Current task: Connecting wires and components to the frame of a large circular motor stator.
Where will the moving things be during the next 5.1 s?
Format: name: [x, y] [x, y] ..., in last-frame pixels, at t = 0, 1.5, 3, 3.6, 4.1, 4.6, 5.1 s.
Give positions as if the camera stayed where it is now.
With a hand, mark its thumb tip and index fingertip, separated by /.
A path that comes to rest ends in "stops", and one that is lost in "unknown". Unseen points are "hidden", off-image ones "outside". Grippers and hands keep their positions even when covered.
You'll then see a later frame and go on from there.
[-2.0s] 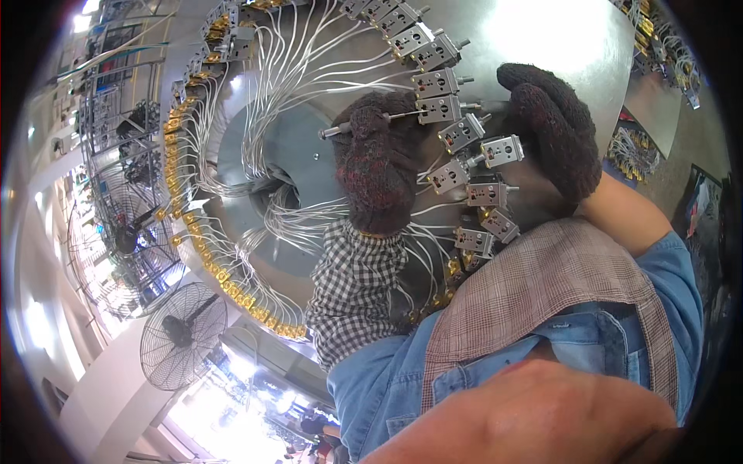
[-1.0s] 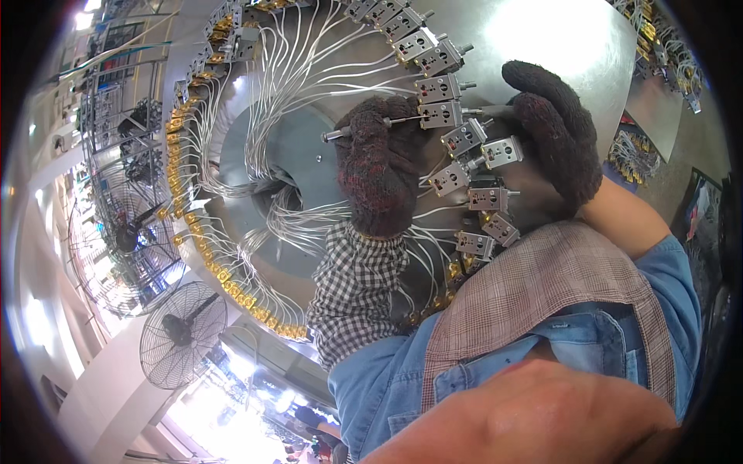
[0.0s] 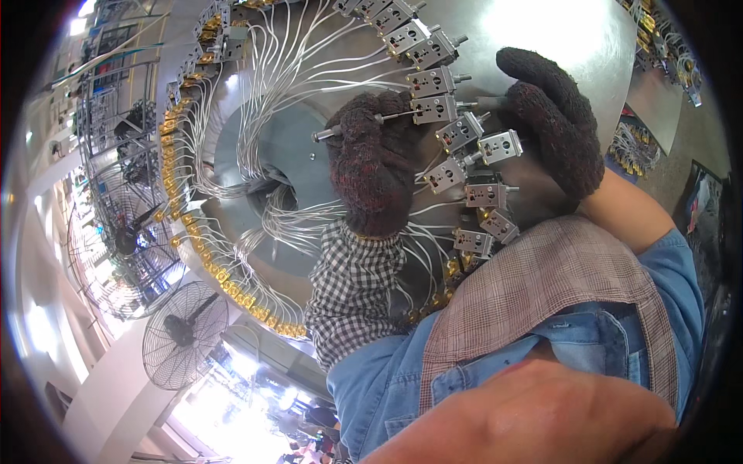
slim silver screwdriver: [362, 124] [398, 196] [440, 198] [426, 194] [369, 183] [341, 144] [334, 132]
gray-handled screwdriver: [499, 103] [519, 114] [484, 117] [472, 101] [458, 96] [449, 82] [488, 62]
metal thermostat with wire: [499, 146] [502, 161] [502, 175] [494, 152] stops
metal thermostat with wire: [446, 175] [446, 175] [505, 201] [495, 197] [477, 186] stops
left hand: [362, 117]/[382, 100] [385, 197]/[394, 177] [453, 209]/[458, 181] [443, 195]/[444, 175] [365, 180]/[368, 156] [350, 127]/[340, 108] [347, 120]/[332, 101]
right hand: [527, 90]/[502, 61] [549, 102]/[514, 78] [503, 138]/[500, 107] [504, 110]/[483, 79] [483, 114]/[470, 78] [471, 101]/[457, 73] [510, 77]/[498, 45]

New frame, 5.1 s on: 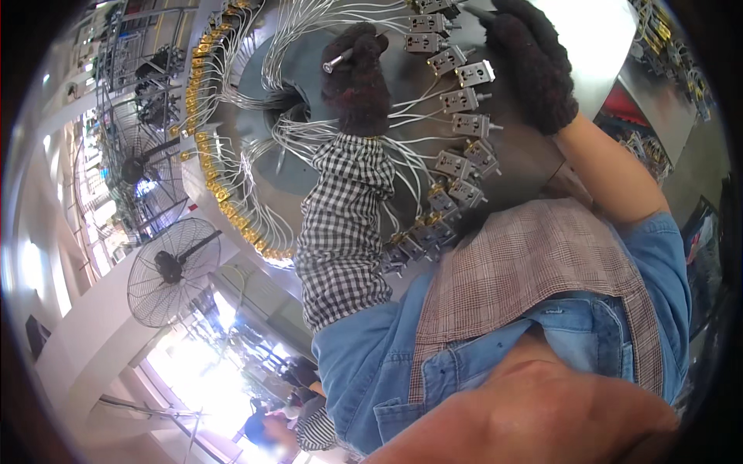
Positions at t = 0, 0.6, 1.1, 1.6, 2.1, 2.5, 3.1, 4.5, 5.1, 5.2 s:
slim silver screwdriver: [353, 51] [345, 52] [395, 86] [400, 84] stops
gray-handled screwdriver: [488, 17] [542, 48] [517, 52] [506, 52] stops
left hand: [365, 41]/[356, 29] [360, 42]/[354, 32] [381, 85]/[393, 70] [392, 87]/[400, 67] [397, 82]/[412, 74] [405, 92]/[402, 80] [399, 87]/[400, 77] [412, 95]/[404, 79] stops
right hand: [504, 28]/[500, 8] [561, 62]/[558, 37] [536, 42]/[520, 23] [525, 41]/[506, 22] [517, 36]/[498, 24] [515, 37]/[497, 18] [515, 47]/[499, 21] [509, 28]/[498, 33] [511, 31]/[496, 21] [512, 38]/[499, 15]

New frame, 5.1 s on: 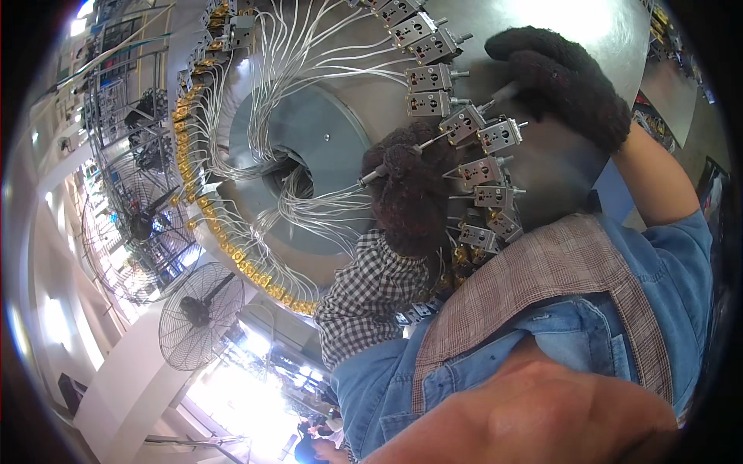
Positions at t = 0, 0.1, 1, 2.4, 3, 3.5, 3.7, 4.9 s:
slim silver screwdriver: [404, 157] [404, 157] [405, 157] [405, 155] [405, 153] [404, 152] [416, 158] [422, 156]
gray-handled screwdriver: [507, 92] [509, 93] [510, 91] [509, 89] [509, 93] [511, 92] [540, 89] [544, 117]
left hand: [411, 170]/[404, 143] [412, 172]/[404, 145] [406, 165]/[401, 144] [413, 160]/[414, 147] [427, 158]/[415, 138] [399, 152]/[411, 126] [429, 163]/[430, 143] [413, 165]/[417, 139]
right hand: [521, 68]/[498, 49] [522, 75]/[502, 44] [519, 58]/[496, 56] [521, 62]/[493, 47] [518, 60]/[497, 59] [530, 75]/[501, 52] [560, 71]/[534, 51] [571, 101]/[541, 74]

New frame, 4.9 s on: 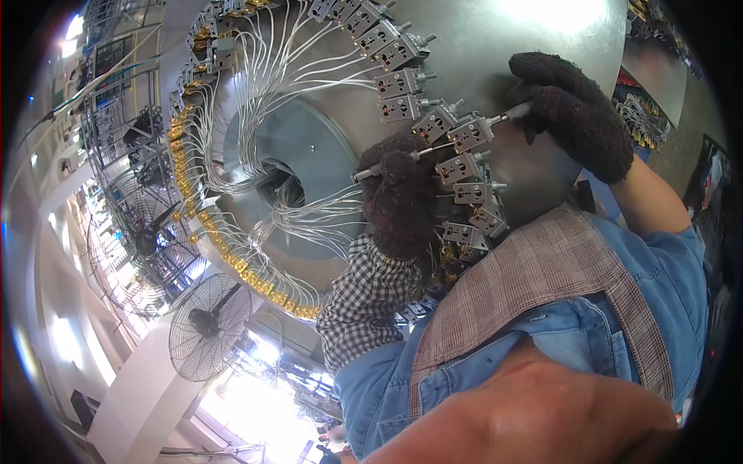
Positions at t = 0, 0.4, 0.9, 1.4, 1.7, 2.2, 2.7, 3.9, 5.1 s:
slim silver screwdriver: [402, 160] [403, 160] [404, 162] [403, 160] [402, 161] [403, 160] [403, 161] [397, 174] [401, 186]
gray-handled screwdriver: [520, 110] [514, 112] [513, 111] [515, 111] [515, 109] [513, 109] [514, 110] [538, 129] [508, 145]
left hand: [393, 170]/[396, 144] [397, 165]/[400, 143] [414, 165]/[422, 141] [406, 173]/[406, 147] [421, 169]/[415, 147] [419, 158]/[417, 139] [391, 170]/[404, 142] [401, 173]/[406, 159] [384, 182]/[414, 166]
right hand: [546, 91]/[514, 67] [537, 84]/[512, 72] [532, 75]/[508, 61] [531, 78]/[507, 72] [535, 79]/[510, 62] [531, 84]/[506, 72] [536, 89]/[509, 71] [560, 115]/[536, 84] [536, 131]/[512, 105]

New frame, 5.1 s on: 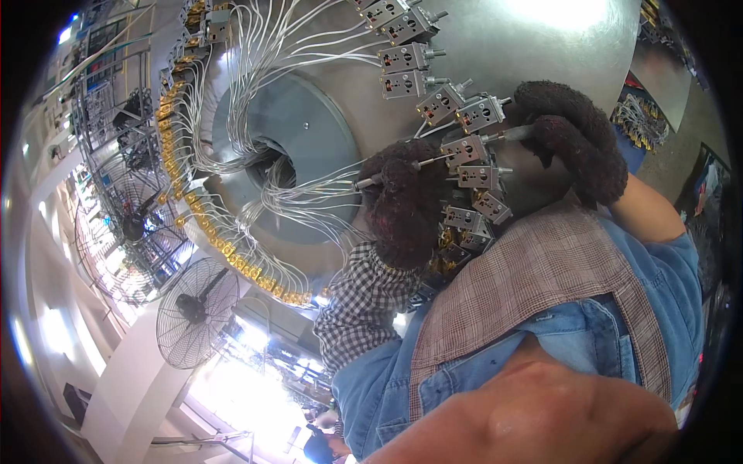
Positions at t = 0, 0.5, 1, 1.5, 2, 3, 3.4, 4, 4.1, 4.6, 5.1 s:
slim silver screwdriver: [402, 171] [402, 168] [403, 170] [403, 171] [403, 170] [401, 172] [399, 167] [404, 181] [407, 184] [413, 182] [410, 178]
gray-handled screwdriver: [519, 133] [518, 131] [519, 131] [519, 132] [517, 131] [515, 129] [513, 130] [544, 141] [549, 155] [530, 169] [529, 167]
left hand: [384, 165]/[417, 150] [388, 163]/[418, 152] [392, 161]/[420, 152] [389, 171]/[416, 152] [397, 163]/[419, 156] [403, 169]/[414, 157] [402, 164]/[417, 154] [418, 182]/[425, 169] [387, 178]/[422, 169] [405, 185]/[429, 161] [395, 178]/[422, 153]
right hand: [550, 121]/[525, 93] [545, 128]/[520, 96] [544, 117]/[520, 90] [548, 121]/[523, 92] [544, 113]/[521, 93] [542, 114]/[519, 90] [537, 114]/[513, 92] [572, 140]/[556, 93] [577, 156]/[564, 109] [557, 171]/[554, 124] [560, 164]/[552, 124]

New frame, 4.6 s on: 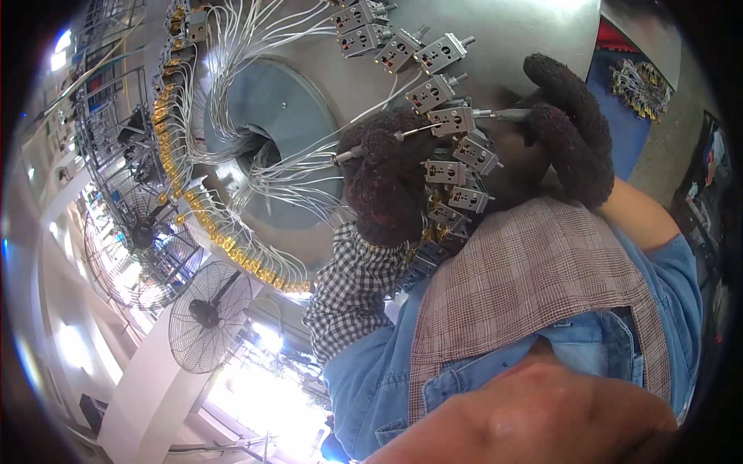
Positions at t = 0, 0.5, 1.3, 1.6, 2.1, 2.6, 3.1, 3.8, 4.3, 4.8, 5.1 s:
slim silver screwdriver: [385, 142] [381, 136] [382, 133] [380, 132] [378, 134] [382, 132] [380, 134] [381, 133] [378, 131] [364, 122] [358, 113]
gray-handled screwdriver: [514, 115] [512, 113] [511, 114] [508, 112] [507, 112] [510, 111] [510, 113] [507, 113] [507, 112] [483, 111] [468, 103]
metal thermostat with wire: [452, 121] [450, 121] [450, 119] [446, 118] [445, 120] [449, 117] [447, 122] [446, 119] [445, 119] [436, 115] [426, 109]
left hand: [376, 144]/[402, 119] [363, 136]/[393, 112] [387, 130]/[394, 110] [391, 130]/[397, 108] [392, 135]/[405, 106] [394, 123]/[405, 109] [384, 127]/[410, 116] [375, 126]/[394, 112] [373, 130]/[388, 107] [355, 116]/[371, 99] [355, 108]/[364, 95]
right hand: [544, 112]/[532, 64] [546, 103]/[530, 65] [543, 99]/[519, 70] [541, 94]/[511, 70] [549, 107]/[527, 68] [542, 99]/[515, 74] [544, 110]/[522, 71] [540, 102]/[512, 74] [535, 108]/[518, 68] [504, 164]/[485, 126] [473, 173]/[461, 119]

